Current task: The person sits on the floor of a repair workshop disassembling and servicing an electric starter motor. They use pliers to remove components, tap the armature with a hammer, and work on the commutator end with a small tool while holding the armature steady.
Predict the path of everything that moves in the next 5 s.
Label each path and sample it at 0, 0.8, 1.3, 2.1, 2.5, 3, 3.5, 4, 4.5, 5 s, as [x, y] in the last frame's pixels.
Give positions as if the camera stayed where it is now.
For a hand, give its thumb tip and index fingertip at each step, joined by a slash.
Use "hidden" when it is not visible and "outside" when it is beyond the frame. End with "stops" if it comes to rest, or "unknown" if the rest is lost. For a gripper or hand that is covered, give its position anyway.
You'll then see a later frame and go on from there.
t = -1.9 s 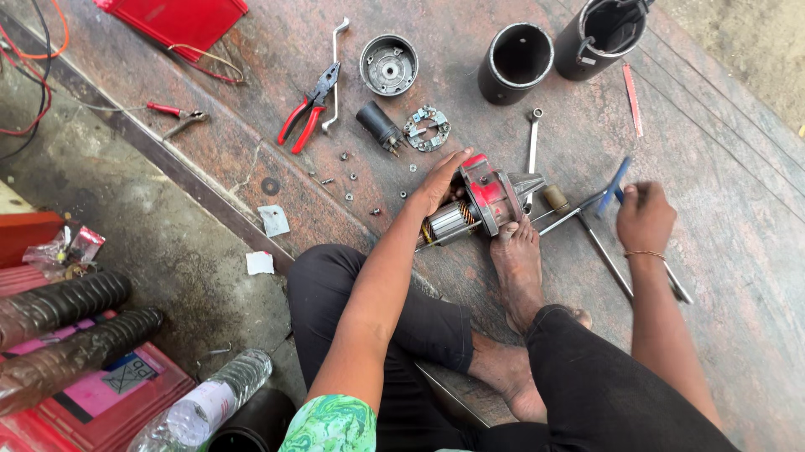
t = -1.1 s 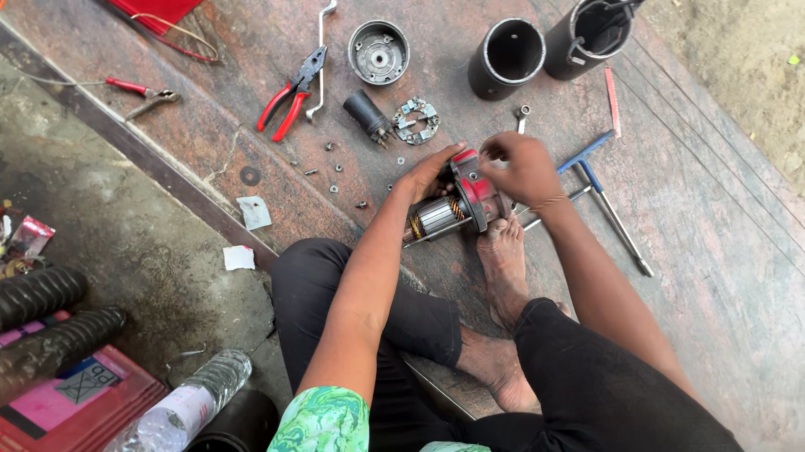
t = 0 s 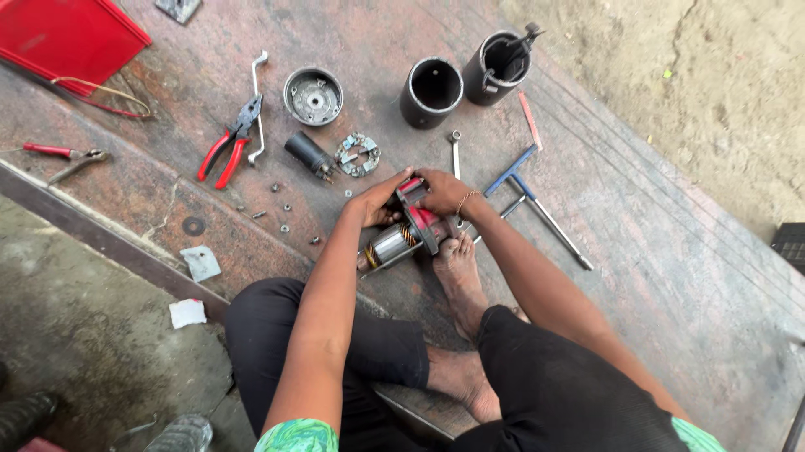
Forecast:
red starter drive housing: [423, 216] [423, 217] [421, 212] [419, 211] [413, 229] [416, 227] [418, 216] [435, 209] [456, 246] [451, 262]
armature with pinion gear: [391, 245] [391, 245] [391, 245] [391, 245] [391, 245] [393, 247] [397, 245] [413, 237] [428, 265] [432, 272]
black hollow cylindrical casing: [431, 93] [431, 93] [431, 93] [431, 93] [431, 93] [431, 93] [431, 93] [423, 105] [392, 193] [385, 234]
left hand: [409, 169]/[414, 195] [419, 187]/[424, 196] [414, 190]/[423, 185] [306, 201]/[315, 199] [327, 215]/[321, 200] [405, 271]/[363, 222] [411, 278]/[366, 215] [414, 263]/[388, 210] [419, 294]/[408, 233] [418, 302]/[423, 237]
right hand: [415, 205]/[412, 173] [429, 213]/[417, 179] [424, 213]/[411, 174] [416, 192]/[405, 172] [387, 183]/[357, 169] [385, 227]/[391, 186] [410, 142]/[419, 107] [412, 128]/[419, 115] [389, 213]/[394, 203] [427, 220]/[435, 228]

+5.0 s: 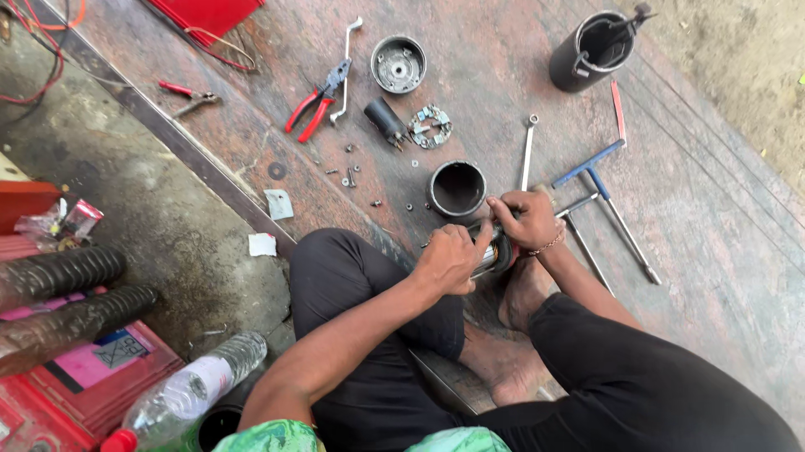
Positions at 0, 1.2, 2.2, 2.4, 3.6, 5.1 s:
red starter drive housing: [507, 246] [530, 197] [485, 212] [485, 212] [485, 212] [594, 135]
armature with pinion gear: [485, 254] hidden [471, 198] [463, 197] [367, 145] [365, 152]
fork lever with plunger: hidden hidden [510, 187] [518, 189] [540, 106] [500, 84]
left hand: [466, 282]/[482, 218] [516, 199]/[508, 192] [482, 216]/[454, 163] [491, 221]/[452, 154] [341, 137]/[366, 126] [334, 136]/[361, 128]
right hand: [490, 202]/[495, 212] [519, 164]/[516, 150] [505, 198]/[507, 175] [505, 203]/[510, 172] [525, 114]/[538, 99] [601, 152]/[622, 119]

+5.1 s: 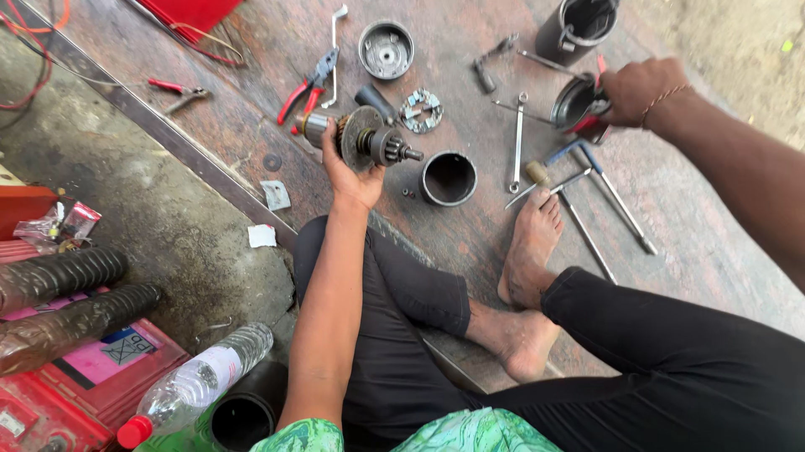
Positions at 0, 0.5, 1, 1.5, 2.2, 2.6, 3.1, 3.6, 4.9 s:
red starter drive housing: [584, 107] [577, 97] [594, 88] stops
armature with pinion gear: [358, 138] [366, 143] [372, 147] [415, 168] [454, 189] [457, 184] [458, 152] [464, 148] hidden
black hollow cylindrical casing: [448, 180] [448, 180] [450, 179] [506, 116] [518, 107] [518, 107] [518, 107] [511, 115] [514, 108]
red-handled pliers: [312, 87] [312, 87] [312, 87] [312, 87] [312, 87] [312, 87] [312, 87] [312, 87] [321, 111]
left hand: [326, 124]/[353, 116] [336, 125]/[363, 118] [348, 126]/[370, 126] [388, 146]/[423, 148] [435, 161]/[474, 177] [435, 160]/[478, 179] [442, 151]/[423, 133] [480, 141]/[468, 119] [490, 169]/[482, 141]
right hand: [592, 127]/[611, 93] [593, 97]/[606, 75] [481, 199]/[476, 185] [514, 115]/[506, 92] [488, 223]/[472, 209] [488, 212]/[473, 193] [474, 161]/[475, 135] [496, 99]/[487, 83] [290, 112]/[311, 112]

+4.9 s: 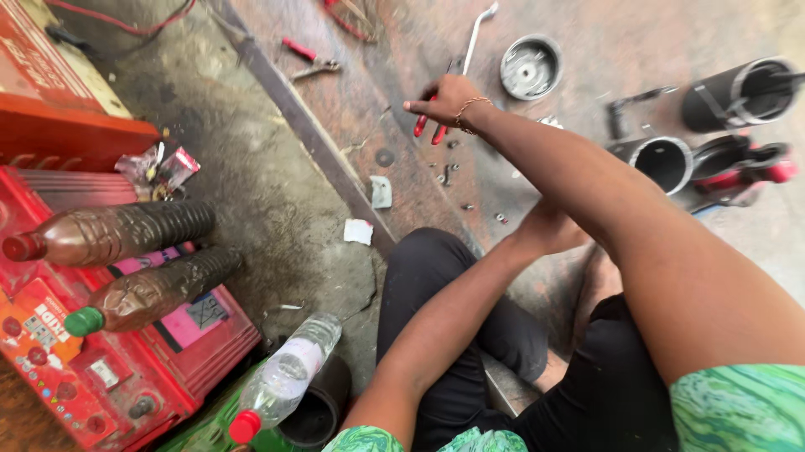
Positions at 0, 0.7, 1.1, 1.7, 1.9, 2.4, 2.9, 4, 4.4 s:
armature with pinion gear: hidden [590, 180] [571, 176] [585, 188] [587, 191] [584, 197] [586, 193] [591, 204] [589, 202]
red-handled pliers: [438, 110] [798, 86] [747, 200] [684, 228] [650, 230] [631, 232] [682, 225] [643, 242] [670, 236]
left hand: [605, 222]/[606, 191] [619, 168]/[620, 151] [584, 159]/[576, 140] [587, 158]/[594, 161] [590, 159]/[591, 158] [590, 164]/[586, 159] [581, 160]/[573, 158] [593, 166]/[586, 159] [585, 164]/[588, 154]
right hand: [409, 104]/[424, 107] [798, 135]/outside [705, 252]/[737, 195] [650, 266]/[624, 228] [620, 259]/[601, 239] [603, 261]/[590, 258] [632, 261]/[615, 247] [610, 270]/[594, 252] [635, 267]/[620, 233]

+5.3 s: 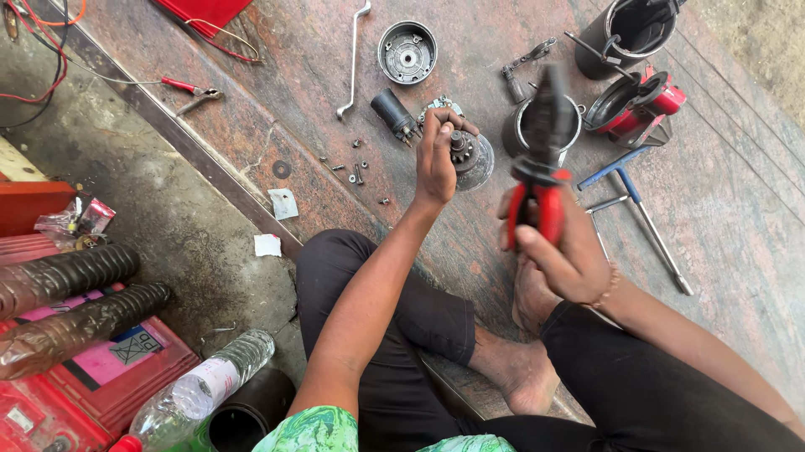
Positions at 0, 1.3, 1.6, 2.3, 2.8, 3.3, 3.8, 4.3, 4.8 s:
armature with pinion gear: [468, 158] [470, 167] [470, 169] [478, 186] [468, 181] [479, 168] [474, 193] stops
red-handled pliers: [541, 169] [520, 201] [519, 183] [535, 183] [517, 176] [521, 176] [519, 188] [511, 187] [515, 183]
left hand: [444, 126]/[457, 123] [431, 115]/[471, 130] [433, 119]/[477, 125] [459, 132]/[496, 140] [445, 117]/[487, 129] [447, 143]/[471, 122] [446, 124]/[501, 134] [435, 148]/[469, 139] [455, 148]/[485, 139]
right hand: [526, 231]/[517, 199] [519, 248]/[514, 224] [542, 220]/[547, 165] [562, 210]/[557, 171] [545, 198]/[540, 163] [538, 203]/[552, 174] [551, 214]/[553, 179] [528, 210]/[548, 184] [529, 205]/[537, 158]

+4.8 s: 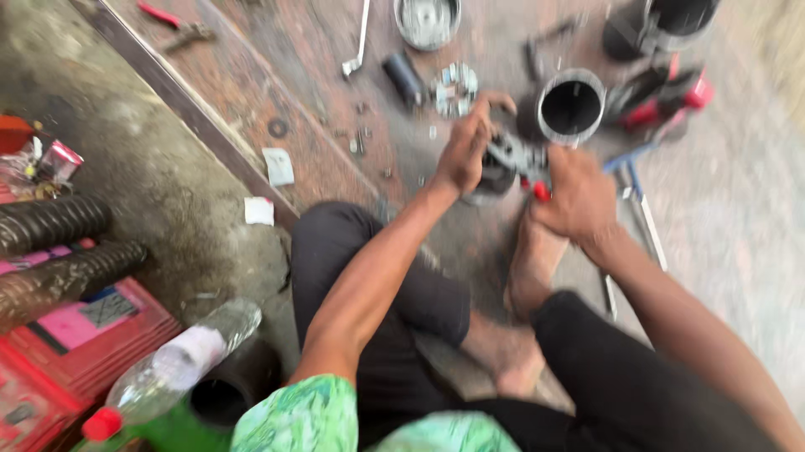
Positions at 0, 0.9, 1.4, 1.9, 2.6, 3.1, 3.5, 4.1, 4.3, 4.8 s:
armature with pinion gear: [491, 176] [490, 169] [492, 165] [503, 176] [520, 161] [506, 174] [508, 173] [506, 178] [513, 181] [496, 175]
red-handled pliers: [528, 167] [530, 181] [529, 171] [560, 168] [561, 168] [560, 179] [554, 174] [544, 171] [571, 171] [572, 180]
left hand: [474, 124]/[502, 117] [453, 109]/[495, 106] [470, 111]/[506, 107] [499, 128]/[526, 108] [498, 143]/[518, 117] [497, 110]/[541, 112] [486, 124]/[514, 103] [473, 105]/[517, 111] [478, 101]/[522, 104] [453, 89]/[502, 99]
right hand: [540, 191]/[555, 142] [535, 212]/[569, 188] [536, 194]/[556, 152] [561, 202]/[584, 176] [564, 206]/[598, 186] [562, 209]/[601, 183] [562, 210]/[595, 184] [553, 206]/[567, 156] [616, 203]/[622, 133] [570, 202]/[578, 189]

